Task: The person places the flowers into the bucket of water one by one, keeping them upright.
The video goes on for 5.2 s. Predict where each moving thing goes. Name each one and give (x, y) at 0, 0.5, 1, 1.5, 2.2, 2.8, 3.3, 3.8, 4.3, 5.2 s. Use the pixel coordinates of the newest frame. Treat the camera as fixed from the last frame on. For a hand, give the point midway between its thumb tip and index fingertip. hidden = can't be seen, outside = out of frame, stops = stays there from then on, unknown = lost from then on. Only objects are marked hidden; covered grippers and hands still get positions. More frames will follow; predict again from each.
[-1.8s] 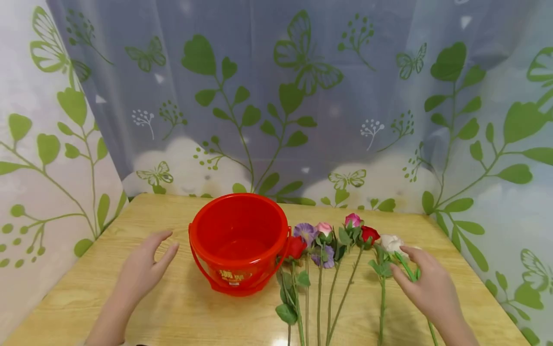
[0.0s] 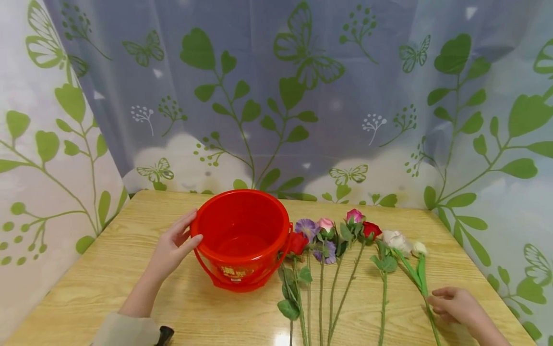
white tulip: (424, 290) (423, 291) (420, 290) (420, 289) (426, 280) (427, 261) (418, 247) (401, 227) (385, 210) (365, 171)
right hand: (422, 290) (415, 297) (413, 299) (415, 301) (420, 292) (416, 272) (404, 258) (390, 240) (373, 224) (352, 188)

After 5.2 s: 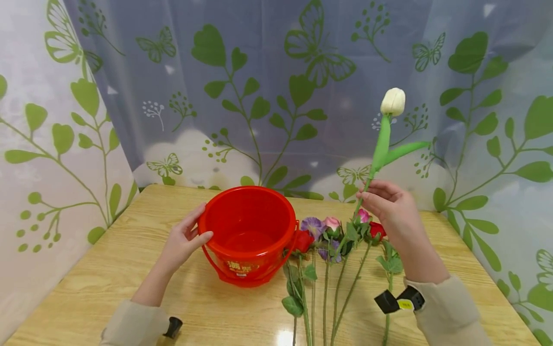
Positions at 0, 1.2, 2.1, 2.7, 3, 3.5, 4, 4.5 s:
white tulip: (374, 170) (323, 140) (279, 188) (269, 198) (268, 200) (262, 205) stops
right hand: (360, 188) (310, 157) (274, 201) (269, 211) (268, 212) (267, 213) (269, 213) (289, 216)

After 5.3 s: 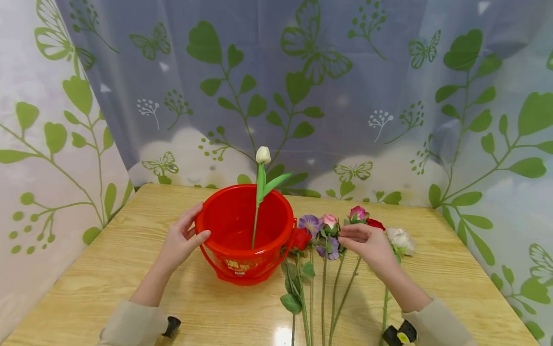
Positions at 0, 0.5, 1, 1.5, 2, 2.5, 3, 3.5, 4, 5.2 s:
white rose: (395, 258) (395, 258) (395, 258) (395, 258) (395, 258) (386, 275) (384, 275) (384, 273) (389, 257) (368, 225)
right hand: (336, 231) (373, 248) (386, 262) (389, 272) (385, 277) (380, 277) (381, 278) (383, 275) (388, 265) (374, 232)

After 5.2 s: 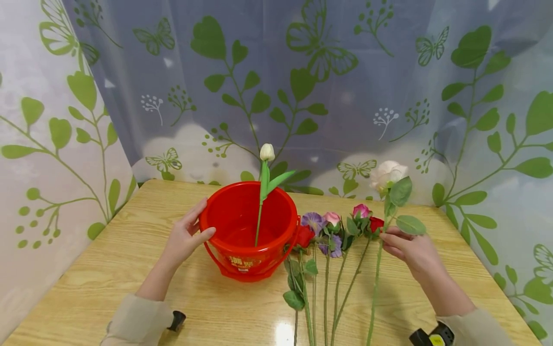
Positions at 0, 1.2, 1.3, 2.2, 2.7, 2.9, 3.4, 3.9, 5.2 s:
white rose: (384, 230) (359, 197) (360, 190) (360, 130) (326, 143) (312, 160) (294, 178) (287, 183) (276, 187)
right hand: (377, 230) (356, 193) (357, 185) (353, 135) (319, 150) (307, 163) (291, 184) (284, 191) (298, 204)

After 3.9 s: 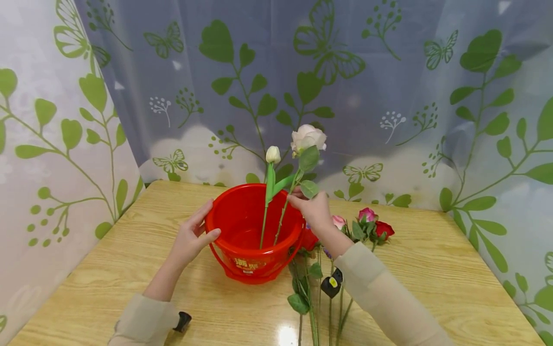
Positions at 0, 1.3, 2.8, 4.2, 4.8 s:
white rose: (293, 185) (282, 190) stops
red rose: (373, 249) (373, 249) (373, 249) (373, 249) (365, 263)
right hand: (289, 193) (304, 207) (352, 246) (359, 270) (352, 265)

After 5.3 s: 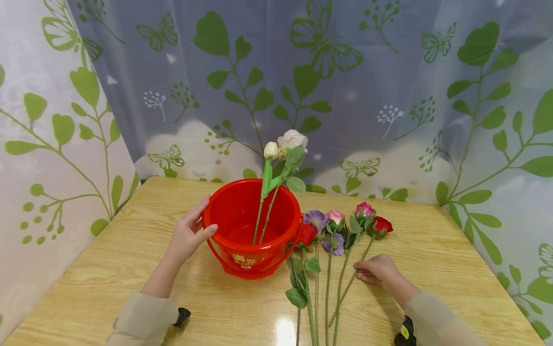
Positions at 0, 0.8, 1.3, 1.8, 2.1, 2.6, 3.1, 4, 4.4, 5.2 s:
red rose: (363, 259) (378, 246) (382, 228) (380, 205) (378, 193) (376, 167) (381, 140) (304, 171) (295, 183) (288, 186)
right hand: (350, 260) (366, 248) (369, 234) (364, 219) (359, 210) (356, 186) (350, 162) (292, 187) (284, 198) (280, 203)

